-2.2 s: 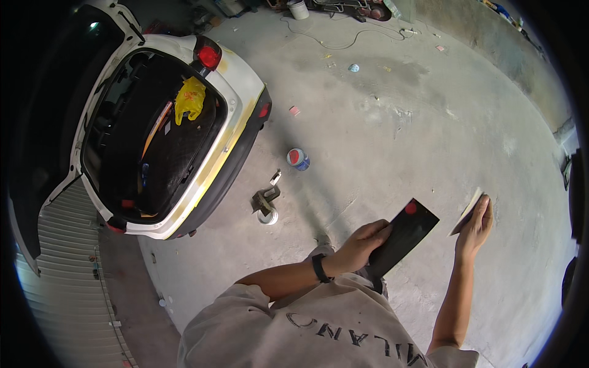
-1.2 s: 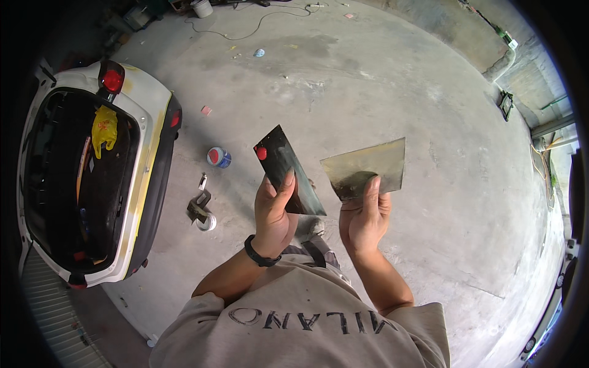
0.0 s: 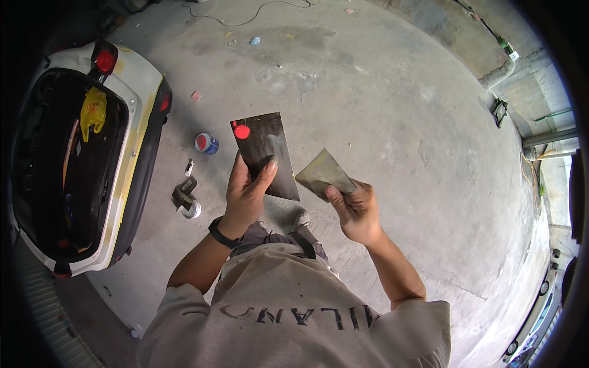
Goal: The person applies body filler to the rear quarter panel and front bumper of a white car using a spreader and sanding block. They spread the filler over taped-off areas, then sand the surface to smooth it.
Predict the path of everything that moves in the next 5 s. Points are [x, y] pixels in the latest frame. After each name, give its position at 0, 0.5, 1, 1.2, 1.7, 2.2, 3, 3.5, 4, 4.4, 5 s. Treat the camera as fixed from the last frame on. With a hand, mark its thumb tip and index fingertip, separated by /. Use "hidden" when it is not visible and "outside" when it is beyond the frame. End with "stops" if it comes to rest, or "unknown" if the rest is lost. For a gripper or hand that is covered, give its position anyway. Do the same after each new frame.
dark metal mixing plate with red blob: [265, 155] [288, 163] [298, 176] [313, 168] [270, 173] [208, 164] [168, 129] [185, 146] [207, 129] [196, 131] [191, 160]
pale plastic spreader: [325, 176] [349, 177] [339, 198] [334, 195] [315, 189] [250, 170] [194, 118] [223, 124] [235, 114] [228, 109] [220, 132]
round can lid with red patch: [202, 142] [202, 142] [202, 142] [202, 142] [202, 142] [202, 142] [202, 142] [202, 142] [209, 143] [204, 142] [197, 157]
left hand: [275, 163]/[271, 145] [293, 174]/[294, 163] [300, 176]/[292, 177] [303, 174]/[297, 172] [264, 162]/[266, 165] [201, 160]/[203, 169] [162, 132]/[166, 135] [193, 150]/[192, 147] [219, 139]/[209, 136] [211, 139]/[198, 137] [207, 153]/[190, 158]
right hand: [315, 197]/[310, 184] [354, 179]/[350, 169] [339, 190]/[343, 184] [325, 201]/[354, 192] [319, 199]/[307, 183] [264, 177]/[258, 171] [187, 125]/[196, 116] [215, 118]/[223, 124] [230, 108]/[234, 113] [228, 109]/[227, 107] [215, 144]/[217, 143]

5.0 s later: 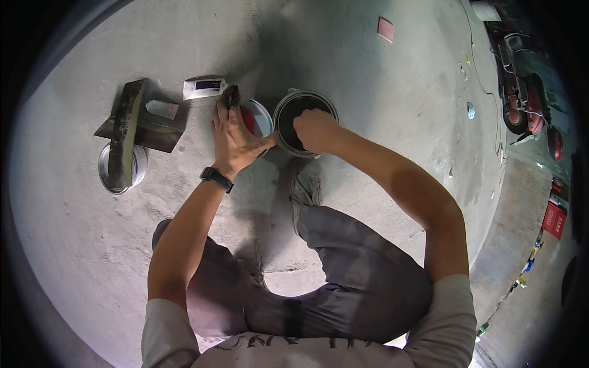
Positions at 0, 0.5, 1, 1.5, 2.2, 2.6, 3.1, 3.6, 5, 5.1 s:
dark metal mixing plate with red blob: [234, 94] [247, 89] [239, 87] [236, 82] [334, 90] [333, 78] [328, 140] [324, 157] [304, 110] [296, 101]
pale plastic spreader: [347, 147] [294, 131] [301, 132] [316, 123] [405, 148] [397, 151] [381, 152] [340, 169] [347, 160] [343, 169]
round can lid with red patch: [251, 126] [256, 127] [246, 128] [244, 125] [308, 123] [316, 122] stops
left hand: [277, 133]/[239, 87] [279, 135]/[241, 91] [273, 138]/[235, 91] [271, 132]/[234, 86] [326, 142]/[319, 96] [319, 115]/[319, 102] [308, 142]/[310, 122] [302, 170]/[308, 141] [289, 135]/[295, 133] [286, 134]/[292, 131]
right hand: [306, 135]/[307, 134] [294, 129]/[295, 123] [307, 118]/[309, 118] [326, 123]/[328, 122] [418, 154]/[420, 145] [404, 170]/[406, 168] [372, 158]/[383, 147] [339, 183]/[338, 180] [346, 186]/[337, 173] [342, 186]/[332, 173]

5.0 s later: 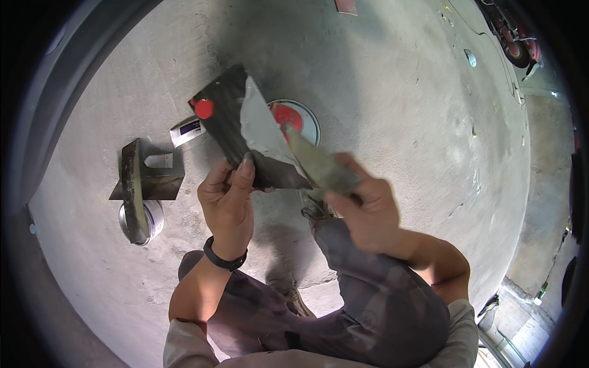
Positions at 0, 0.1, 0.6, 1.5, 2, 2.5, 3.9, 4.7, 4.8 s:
dark metal mixing plate with red blob: [248, 131] [236, 125] [254, 135] [312, 182] [325, 180] [282, 144] [276, 149] stops
pale plastic spreader: [320, 164] [321, 175] [332, 168] [361, 161] [388, 134] [332, 175] [304, 138] stops
white hardener tube: [187, 131] [187, 131] [187, 131] [187, 131] [187, 131] [187, 131] [191, 142] [305, 209] [308, 212]
left hand: [240, 163]/[249, 157] [238, 162]/[246, 155] [235, 163]/[256, 153] [269, 185]/[287, 171] [288, 190]/[306, 184] [265, 172]/[282, 165] [194, 155]/[194, 141] [293, 207]/[292, 188] [293, 204]/[292, 189]
right hand: [327, 194]/[310, 183] [324, 194]/[307, 184] [339, 169]/[331, 163] [357, 152]/[343, 141] [395, 126]/[381, 116] [353, 168]/[357, 162] [320, 138]/[320, 129] [310, 202]/[306, 186] [307, 198]/[306, 186]

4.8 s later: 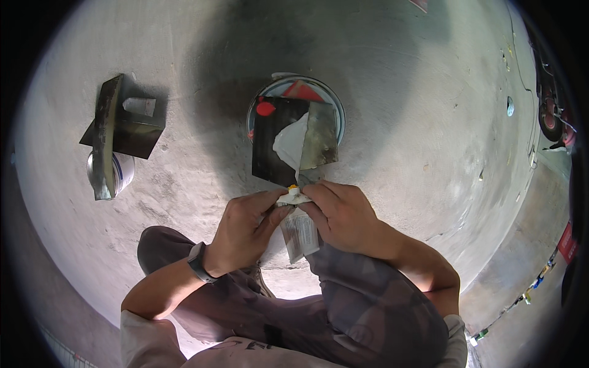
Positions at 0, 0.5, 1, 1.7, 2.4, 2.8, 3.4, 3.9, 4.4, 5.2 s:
dark metal mixing plate with red blob: [281, 140] [281, 140] [281, 140] [281, 140] [281, 140] [247, 131] [76, 278] [175, 365] outside hidden
pale plastic spreader: [319, 136] [319, 136] [319, 136] [319, 136] [326, 130] [366, 106] [184, 140] [117, 322] [39, 246] hidden
white hardener tube: [297, 222] [300, 213] [304, 209] [307, 213] [204, 105] [204, 105] [204, 105] [204, 105] hidden hidden
dark rectangular metal scraper: [131, 139] [131, 139] [131, 139] [131, 139] [131, 139] [131, 139] [120, 124] [107, 287] [37, 259] hidden
long filler-stained metal scraper: [106, 137] [106, 137] [106, 137] [106, 137] [106, 137] [106, 137] [116, 122] [138, 94] [138, 94] hidden
left hand: [283, 211]/[287, 190] [289, 204]/[290, 187] [288, 196]/[287, 186] [290, 189]/[289, 188] [224, 122]/[223, 127] [217, 171]/[230, 180] [94, 299]/[91, 289] outside outside unknown
right hand: [302, 209]/[305, 195] [309, 198]/[308, 187] [313, 186]/[309, 177] [307, 179]/[308, 177] [335, 140]/[349, 134] [376, 132]/[374, 114] [153, 141]/[161, 130] [72, 316]/[50, 245] [26, 238]/[25, 216] unknown

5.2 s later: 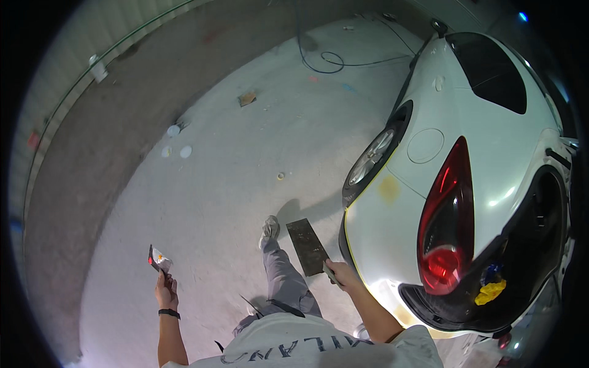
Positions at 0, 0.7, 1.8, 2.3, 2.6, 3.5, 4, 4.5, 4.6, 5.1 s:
dark metal mixing plate with red blob: [159, 260] [224, 116] [330, 21] [343, 13] [352, 18] [399, 18] [432, 36] [433, 53] stops
pale plastic spreader: [330, 273] [360, 128] [393, 42] [396, 35] [404, 30] [418, 33] [422, 40] [420, 55] stops
dark rectangular metal scraper: [307, 246] [355, 101] [394, 32] [400, 29] [405, 24] [425, 30] [430, 38] [429, 54] stops
left hand: [159, 273]/[164, 273] [218, 120]/[222, 122] [327, 22]/[328, 24] [342, 13]/[342, 16] [350, 16]/[350, 19] [398, 17]/[397, 17] [431, 33]/[430, 34] [433, 51]/[432, 50] stops
right hand: [327, 260]/[323, 272] [362, 119]/[358, 126] [395, 38]/[394, 42] [399, 33]/[399, 36] [406, 28]/[405, 30] [423, 34]/[422, 35] [427, 41]/[426, 43] [424, 56]/[422, 58] [423, 58]/[421, 59] [419, 56]/[417, 56]

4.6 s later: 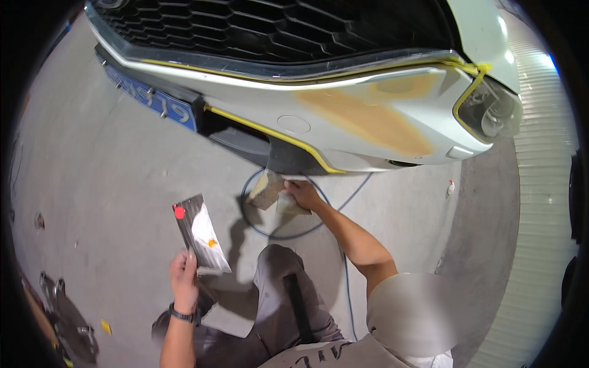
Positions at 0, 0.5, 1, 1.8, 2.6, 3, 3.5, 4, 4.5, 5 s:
dark metal mixing plate with red blob: [201, 234] [199, 237] [208, 198] [235, 213] [231, 218] [212, 221] [256, 222] [278, 231] [298, 250] [313, 222]
pale plastic spreader: [293, 204] [302, 205] [343, 161] [359, 115] [332, 116] [306, 155] [332, 219] [333, 232] [327, 237] [331, 268]
left hand: [188, 254]/[193, 268] [192, 253]/[199, 261] [195, 227]/[205, 226] [217, 235]/[227, 232] [214, 241]/[223, 237] [202, 245]/[212, 232] [235, 241]/[243, 232] [257, 242]/[263, 232] [281, 255]/[285, 243] [305, 229]/[305, 222]
right hand: [285, 182]/[283, 186] [304, 190]/[302, 198] [350, 165]/[354, 156] [373, 123]/[380, 131] [353, 117]/[361, 117] [317, 164]/[322, 153] [338, 222]/[334, 215] [340, 223]/[336, 212] [331, 232]/[339, 217] [334, 265]/[338, 256]

